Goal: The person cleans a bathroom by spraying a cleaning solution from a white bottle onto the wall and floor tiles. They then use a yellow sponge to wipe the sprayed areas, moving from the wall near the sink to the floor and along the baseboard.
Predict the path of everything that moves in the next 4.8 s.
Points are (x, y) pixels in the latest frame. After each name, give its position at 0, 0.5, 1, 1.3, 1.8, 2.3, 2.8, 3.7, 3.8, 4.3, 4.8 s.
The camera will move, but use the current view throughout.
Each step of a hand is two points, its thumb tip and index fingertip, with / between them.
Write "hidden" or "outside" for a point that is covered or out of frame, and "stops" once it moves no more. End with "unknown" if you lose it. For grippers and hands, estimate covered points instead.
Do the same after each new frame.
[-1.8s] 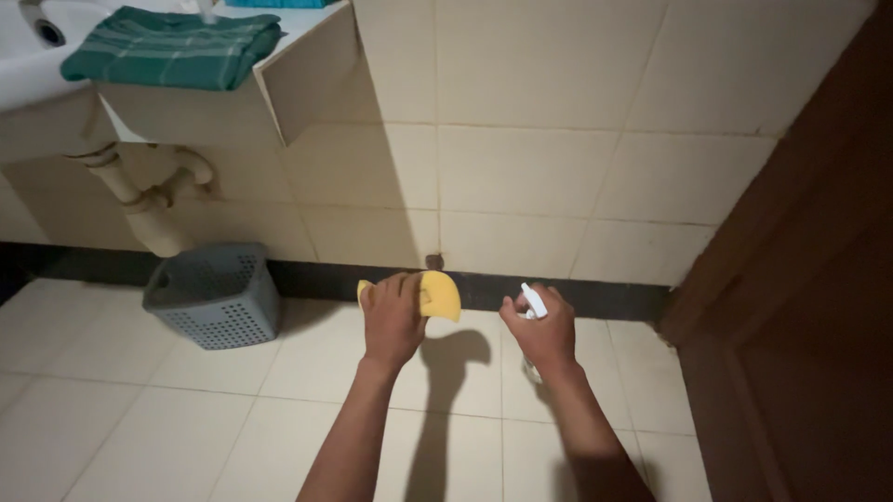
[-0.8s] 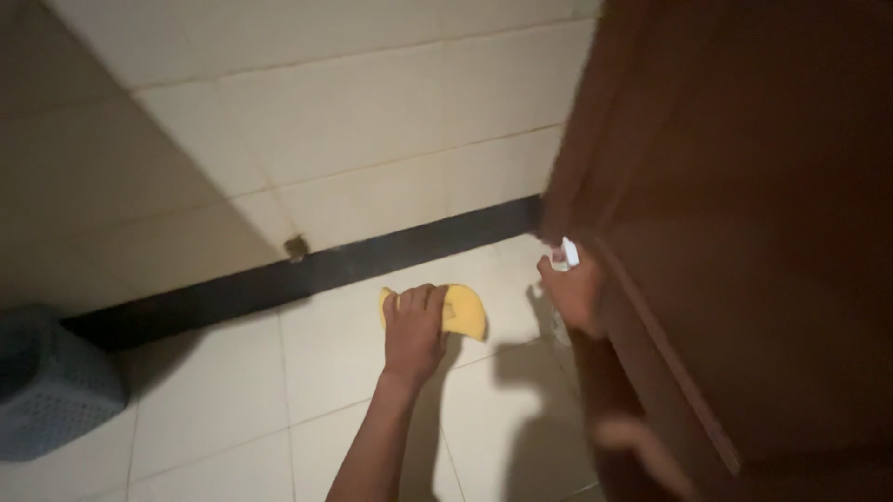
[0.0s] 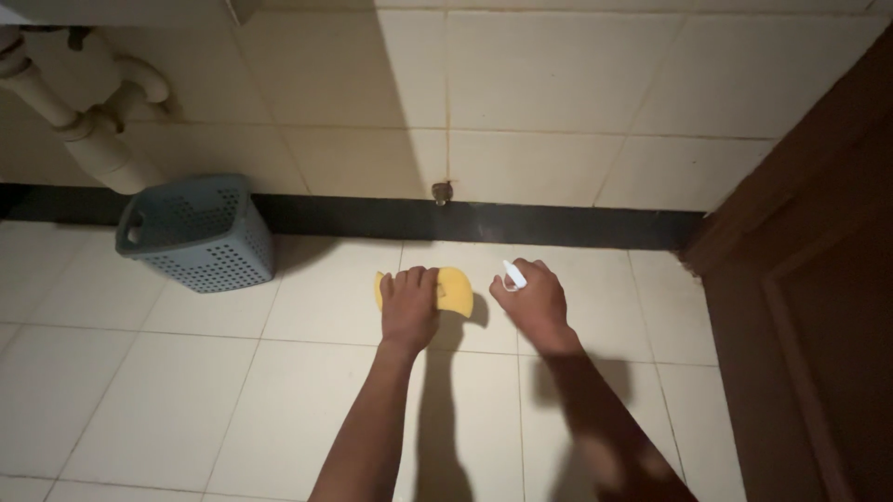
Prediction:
yellow sponge: (428, 291) (467, 296) (559, 307) (613, 328) (537, 318) (456, 317) (426, 312) (523, 318) (537, 318) (591, 328) (578, 326)
spray bottle with white nozzle: (516, 282) (565, 295) (697, 306) (763, 328) (680, 328) (565, 304) (493, 290) (690, 321) (716, 331) (749, 355) (720, 334)
left hand: (429, 303)/(433, 270) (466, 314)/(474, 279) (554, 317)/(574, 291) (606, 341)/(632, 314) (535, 331)/(548, 298) (457, 325)/(465, 301) (426, 319)/(433, 298) (519, 332)/(536, 300) (533, 331)/(552, 301) (585, 342)/(607, 311) (574, 340)/(593, 308)
right hand: (496, 282)/(511, 284) (549, 295)/(561, 295) (675, 299)/(690, 295) (736, 311)/(741, 323) (654, 319)/(661, 326) (548, 305)/(557, 302) (479, 294)/(490, 288) (667, 308)/(679, 315) (689, 313)/(700, 324) (723, 337)/(727, 351) (690, 312)/(702, 323)

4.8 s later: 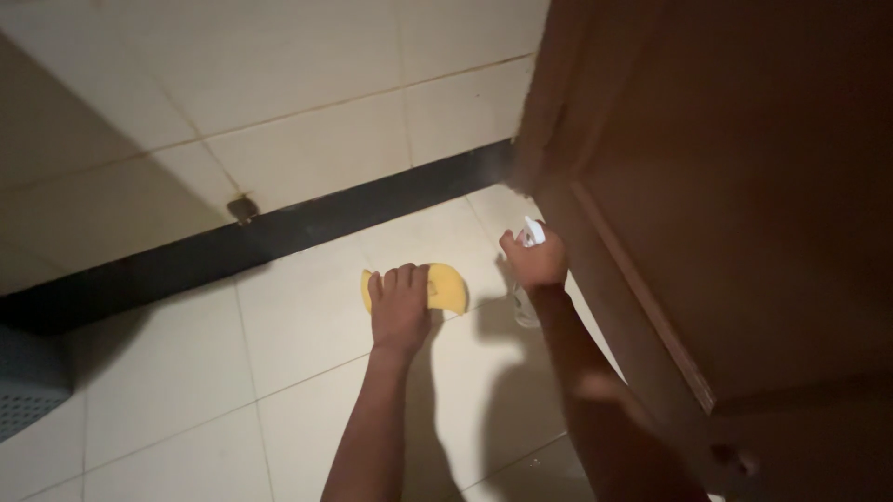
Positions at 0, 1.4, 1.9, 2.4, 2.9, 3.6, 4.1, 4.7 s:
yellow sponge: (419, 289) (247, 322) (257, 324) (301, 306) (386, 273) (385, 263) (319, 269) (209, 282)
spray bottle with white nozzle: (533, 244) (326, 271) (347, 276) (408, 254) (523, 217) (530, 210) (449, 218) (295, 244)
left hand: (420, 303)/(424, 267) (251, 336)/(243, 303) (261, 332)/(255, 302) (306, 316)/(300, 283) (391, 287)/(390, 247) (391, 278)/(390, 240) (332, 284)/(321, 245) (227, 297)/(200, 260)
right hand: (505, 235)/(518, 240) (308, 279)/(325, 277) (332, 282)/(347, 280) (386, 253)/(401, 255) (500, 214)/(510, 216) (508, 204)/(513, 211) (422, 212)/(436, 215) (268, 245)/(287, 245)

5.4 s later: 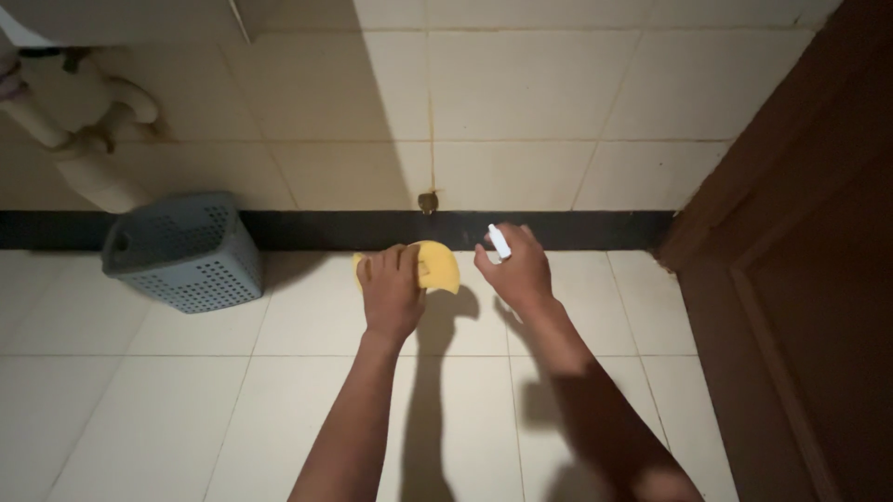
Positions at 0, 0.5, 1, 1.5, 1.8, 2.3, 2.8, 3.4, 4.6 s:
yellow sponge: (412, 266) (514, 237) (578, 249) (510, 249) (451, 237) (387, 249) (381, 315) (391, 326) (527, 347)
spray bottle with white nozzle: (500, 252) (646, 239) (773, 263) (673, 246) (557, 247) (494, 254) (500, 298) (492, 311) (610, 343)
left hand: (417, 283)/(415, 246) (521, 261)/(518, 215) (579, 276)/(588, 227) (512, 269)/(521, 225) (453, 255)/(456, 211) (398, 272)/(390, 230) (383, 325)/(385, 293) (391, 337)/(397, 306) (525, 357)/(542, 328)
right hand: (479, 249)/(492, 239) (618, 224)/(636, 222) (740, 233)/(755, 243) (640, 225)/(652, 228) (523, 234)/(541, 237) (464, 251)/(480, 245) (479, 298)/(493, 300) (475, 313)/(488, 316) (595, 341)/(605, 337)

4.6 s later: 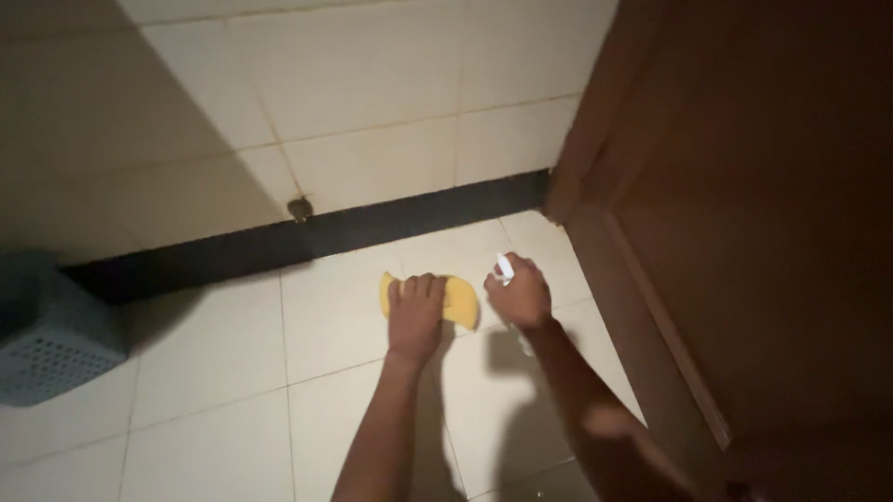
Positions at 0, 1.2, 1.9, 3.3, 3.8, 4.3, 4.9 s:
yellow sponge: (431, 300) (474, 310) (339, 332) (363, 319) (431, 278) (440, 286) (415, 307)
spray bottle with white nozzle: (507, 276) (581, 280) (439, 288) (461, 259) (495, 261) (516, 305) (519, 308)
left hand: (432, 310)/(442, 278) (473, 319)/(487, 289) (344, 339)/(346, 314) (363, 323)/(370, 296) (432, 286)/(444, 261) (451, 295)/(460, 279) (427, 316)/(436, 297)
right hand: (492, 278)/(501, 272) (556, 275)/(572, 275) (423, 293)/(433, 286) (437, 246)/(439, 237) (487, 255)/(488, 243) (512, 298)/(516, 287) (506, 301)/(505, 283)

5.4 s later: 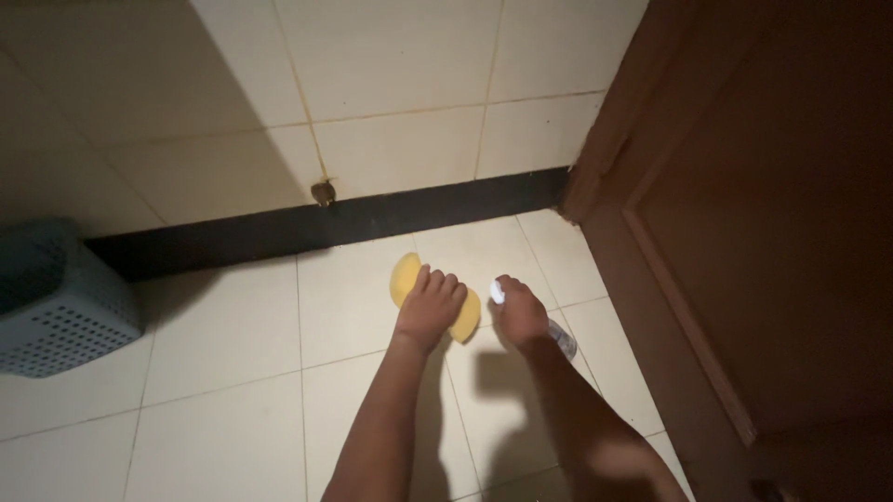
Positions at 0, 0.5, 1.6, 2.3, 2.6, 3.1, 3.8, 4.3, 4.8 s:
yellow sponge: (435, 297) (424, 293) (427, 309) (335, 318) (306, 317) (304, 309) (376, 313) (410, 305) (470, 293)
spray bottle with white nozzle: (511, 303) (497, 288) (539, 304) (426, 306) (386, 307) (403, 289) (444, 292) (510, 295) (577, 290)
left hand: (440, 309)/(455, 289) (432, 301)/(444, 283) (432, 318)/(444, 299) (352, 331)/(356, 301) (324, 326)/(324, 297) (316, 323)/(322, 292) (384, 325)/(396, 299) (420, 316)/(430, 293) (481, 299)/(490, 281)
right hand: (494, 302)/(497, 285) (483, 290)/(486, 265) (527, 296)/(522, 287) (412, 310)/(415, 293) (364, 313)/(372, 300) (381, 295)/(394, 285) (435, 299)/(443, 282) (493, 298)/(505, 290) (559, 296)/(574, 289)

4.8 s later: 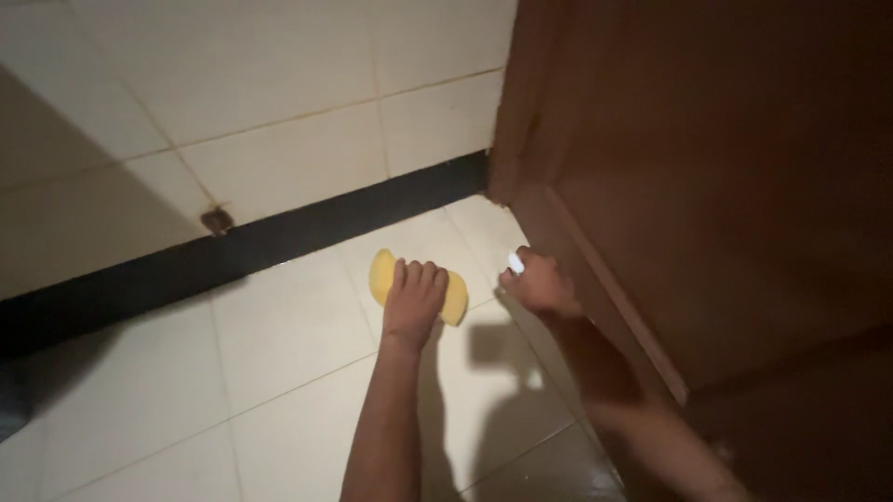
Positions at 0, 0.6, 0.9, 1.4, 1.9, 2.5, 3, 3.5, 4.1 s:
yellow sponge: (419, 287) (407, 289) (393, 297) (299, 320) (240, 325) (244, 325) (294, 309) (388, 284) (392, 294)
spray bottle with white nozzle: (519, 266) (520, 265) (492, 267) (396, 278) (319, 301) (324, 293) (404, 266) (483, 258) (513, 250)
left hand: (431, 291)/(437, 272) (419, 296)/(426, 275) (403, 306)/(409, 280) (316, 331)/(316, 300) (258, 340)/(256, 305) (258, 338)/(260, 302) (309, 325)/(312, 293) (398, 291)/(406, 265) (399, 303)/(406, 274)
right hand: (503, 275)/(516, 266) (507, 270)/(517, 262) (482, 275)/(491, 266) (387, 284)/(392, 266) (298, 306)/(301, 289) (312, 303)/(318, 288) (392, 273)/(402, 255) (471, 264)/(480, 252) (494, 251)/(502, 247)

